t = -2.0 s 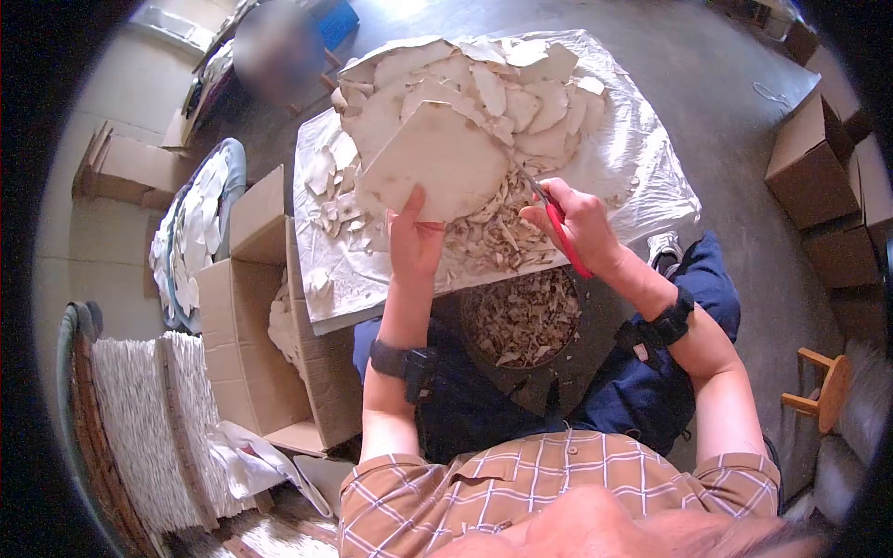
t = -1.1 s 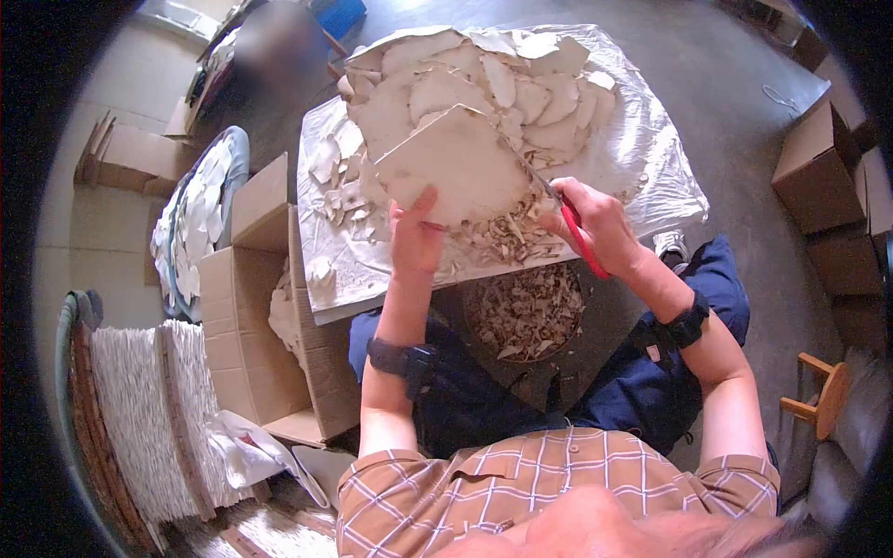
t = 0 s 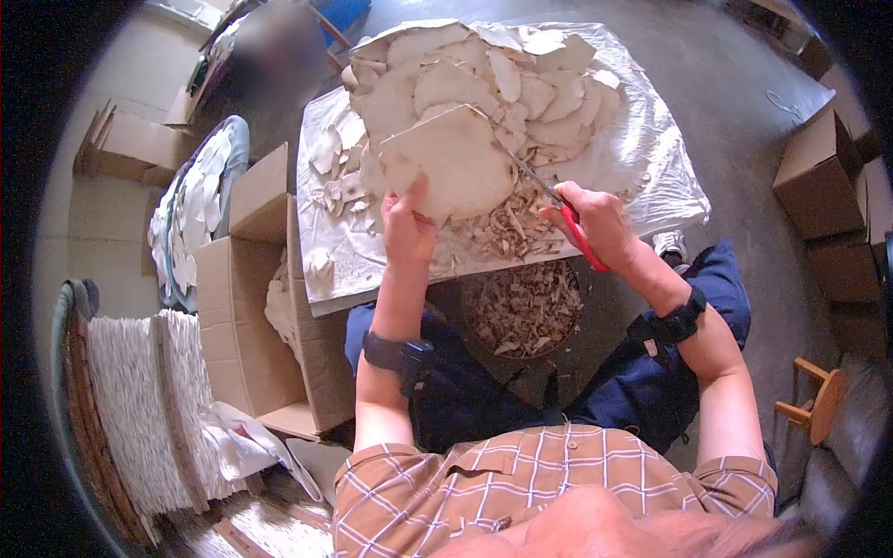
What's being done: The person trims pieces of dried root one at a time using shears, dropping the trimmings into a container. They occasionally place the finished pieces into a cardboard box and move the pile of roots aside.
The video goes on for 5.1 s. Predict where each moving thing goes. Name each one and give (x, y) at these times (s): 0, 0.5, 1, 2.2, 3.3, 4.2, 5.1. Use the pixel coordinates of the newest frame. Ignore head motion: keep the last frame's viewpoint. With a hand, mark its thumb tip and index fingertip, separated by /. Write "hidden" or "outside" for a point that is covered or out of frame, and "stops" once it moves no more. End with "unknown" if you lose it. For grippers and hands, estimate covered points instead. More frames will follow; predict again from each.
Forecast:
red-handled shears: (568, 216) (588, 203) (628, 191) stops
angular white root slice: (448, 163) (423, 170) (471, 176) (485, 193) (493, 191) (489, 189) (469, 163)
left hand: (421, 178)/(412, 161) (392, 174)/(385, 165) (444, 175)/(433, 163) (446, 188)/(449, 161) (488, 197)/(474, 174) (478, 193)/(465, 172) (456, 177)/(441, 158)
right hand: (545, 212)/(561, 195) (588, 208)/(585, 192) (540, 191)/(535, 187) (559, 177)/(540, 163) (558, 180)/(565, 182) (557, 176)/(557, 175) (538, 179)/(531, 195)

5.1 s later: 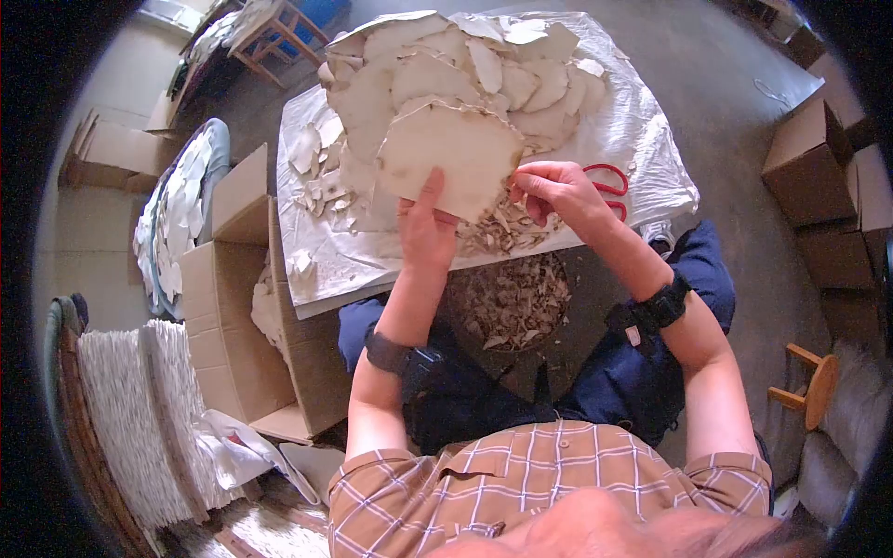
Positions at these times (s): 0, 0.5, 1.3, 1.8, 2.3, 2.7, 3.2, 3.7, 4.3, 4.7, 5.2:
red-handled shears: (596, 186) (570, 194) (546, 259) (555, 264) (539, 271) (569, 216) (562, 210) (554, 215) (588, 195) (608, 205) (608, 205)
angular white root slice: (449, 158) (388, 170) (426, 175) (444, 186) (438, 173) (421, 155) (451, 164) (445, 170) (438, 182) (478, 194) (452, 166)
left hand: (435, 173)/(420, 153) (356, 182)/(361, 169) (391, 162)/(402, 157) (415, 166)/(426, 163) (406, 163)/(413, 155) (383, 163)/(384, 144) (419, 172)/(416, 153) (410, 175)/(409, 158) (403, 184)/(400, 164) (449, 192)/(445, 172) (424, 182)/(421, 164)
right hand: (521, 172)/(514, 189) (579, 203)/(580, 177) (549, 278)/(540, 270) (548, 284)/(552, 278) (542, 280)/(547, 257) (544, 215)/(557, 190) (539, 214)/(556, 180) (531, 221)/(548, 209) (589, 186)/(589, 172) (543, 182)/(544, 174) (513, 182)/(514, 189)

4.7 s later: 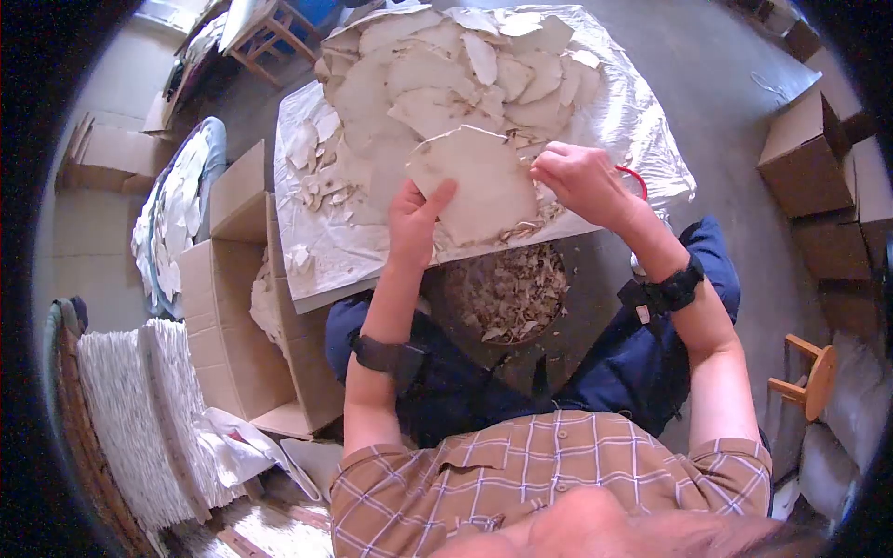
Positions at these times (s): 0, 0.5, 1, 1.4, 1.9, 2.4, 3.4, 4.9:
angular white root slice: (474, 183) (448, 156) (426, 158) (431, 163) (412, 168) (307, 288) hidden hidden
spotted oval root slice: hidden hidden hidden hidden hidden hidden (452, 125) (496, 214)
left hand: (446, 181)/(441, 162) (421, 172)/(418, 154) (398, 174)/(397, 157) (402, 184)/(401, 163) (396, 206)/(390, 188) (302, 316)/(295, 317) (414, 130)/(399, 127) (504, 231)/(501, 210)
right hand: (538, 170)/(539, 162) (509, 170)/(509, 177) (488, 181)/(484, 187) (491, 184)/(498, 181) (504, 166)/(497, 172) (521, 179)/(514, 188) (503, 282)/(500, 279) (521, 165)/(515, 161)

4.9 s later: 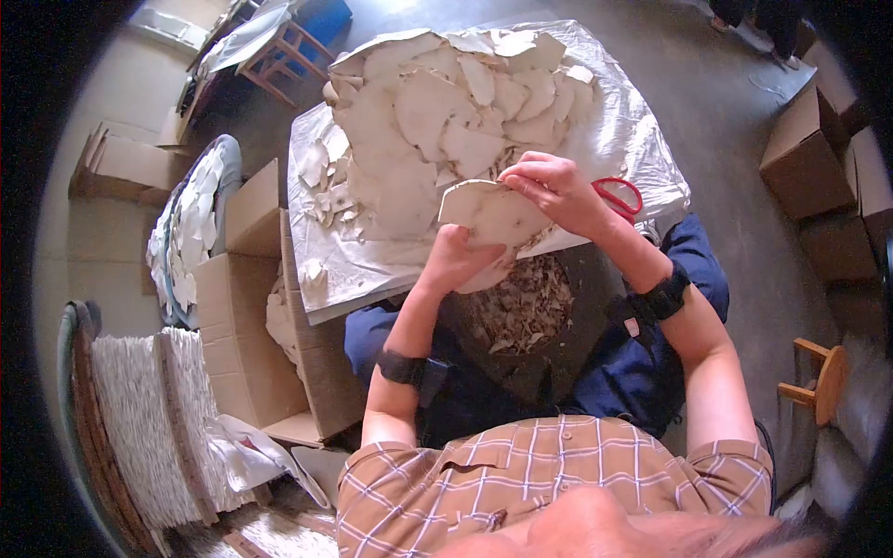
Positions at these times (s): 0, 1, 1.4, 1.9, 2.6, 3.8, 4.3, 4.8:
red-handled shears: (608, 197) (608, 197) (608, 197) (608, 197) (581, 199) (547, 237) (551, 243) (545, 256)
spotted oval root slice: (493, 227) (483, 247) (487, 252) (481, 252) (450, 243) (471, 252) (464, 258) (458, 259)
left hand: (500, 243)/(498, 224) (489, 222)/(486, 210) (488, 227)/(485, 218) (482, 227)/(480, 216) (443, 215)/(438, 206) (455, 235)/(454, 222) (458, 244)/(455, 229) (450, 241)/(447, 230)
right hand: (511, 181)/(506, 177) (511, 202)/(510, 198) (534, 145)/(529, 158) (492, 213)/(497, 207) (579, 187)/(579, 179) (544, 249)/(552, 229) (548, 255)/(552, 230) (533, 269)/(538, 249)

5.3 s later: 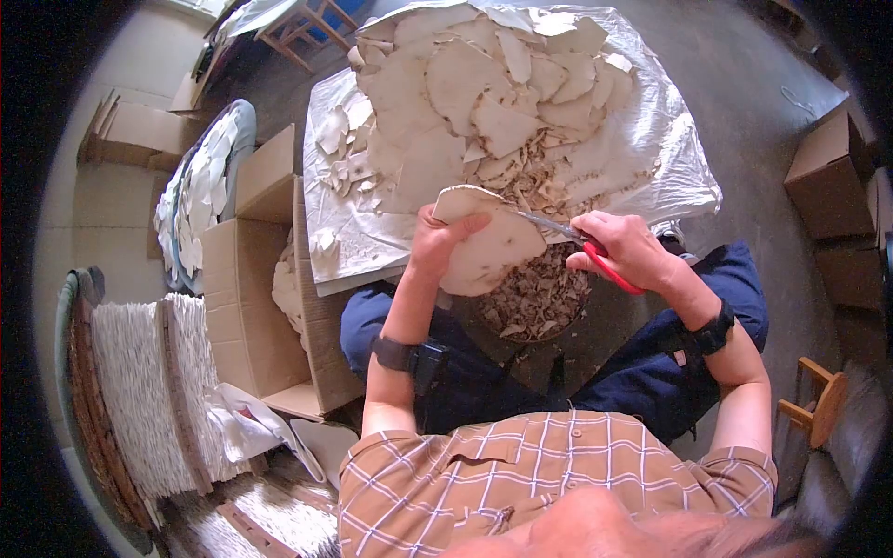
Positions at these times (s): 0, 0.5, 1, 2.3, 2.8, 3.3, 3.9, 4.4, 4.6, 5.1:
red-handled shears: (586, 244) (576, 254) (592, 230) (580, 258) (624, 180) (631, 184) stops
spotted oval root slice: (488, 240) (482, 240) (467, 242) (466, 266) (479, 235) (506, 247) (488, 183) (478, 177) (480, 181) (476, 191)
left hand: (485, 222)/(484, 210) (482, 223)/(481, 209) (465, 217)/(466, 206) (470, 247)/(477, 236) (476, 203)/(475, 195) (512, 218)/(519, 206) (435, 163)/(454, 157) (441, 168)/(450, 158) (470, 178)/(475, 163) (478, 192)/(492, 182)
right hand: (572, 262)/(581, 228) (559, 268)/(579, 251) (583, 247)/(585, 216) (577, 277)/(577, 250) (636, 185)/(629, 167) (545, 207)/(542, 213) (536, 171)/(529, 186) (526, 163)/(522, 185) (520, 169)/(519, 186) (521, 181)/(519, 190)

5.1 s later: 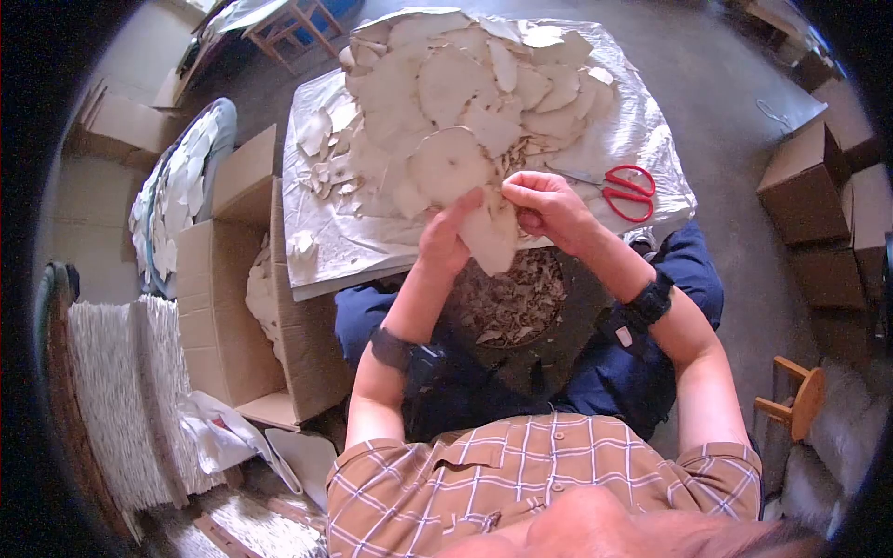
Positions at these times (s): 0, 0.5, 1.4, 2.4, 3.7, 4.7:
red-handled shears: (614, 190) (606, 186) (541, 236) (544, 239) (566, 250) (548, 257)
spotted oval root slice: (465, 193) (408, 188) (422, 190) (428, 189) (448, 224) (451, 223)
left hand: (465, 193)/(479, 185) (423, 189)/(409, 170) (448, 196)/(431, 172) (447, 192)/(440, 176) (458, 236)/(459, 205) (464, 252)/(455, 220)
right hand: (510, 184)/(507, 192) (623, 194)/(618, 173) (525, 257)/(536, 218) (530, 256)/(543, 230) (563, 271)/(564, 236) (554, 277)/(562, 245)

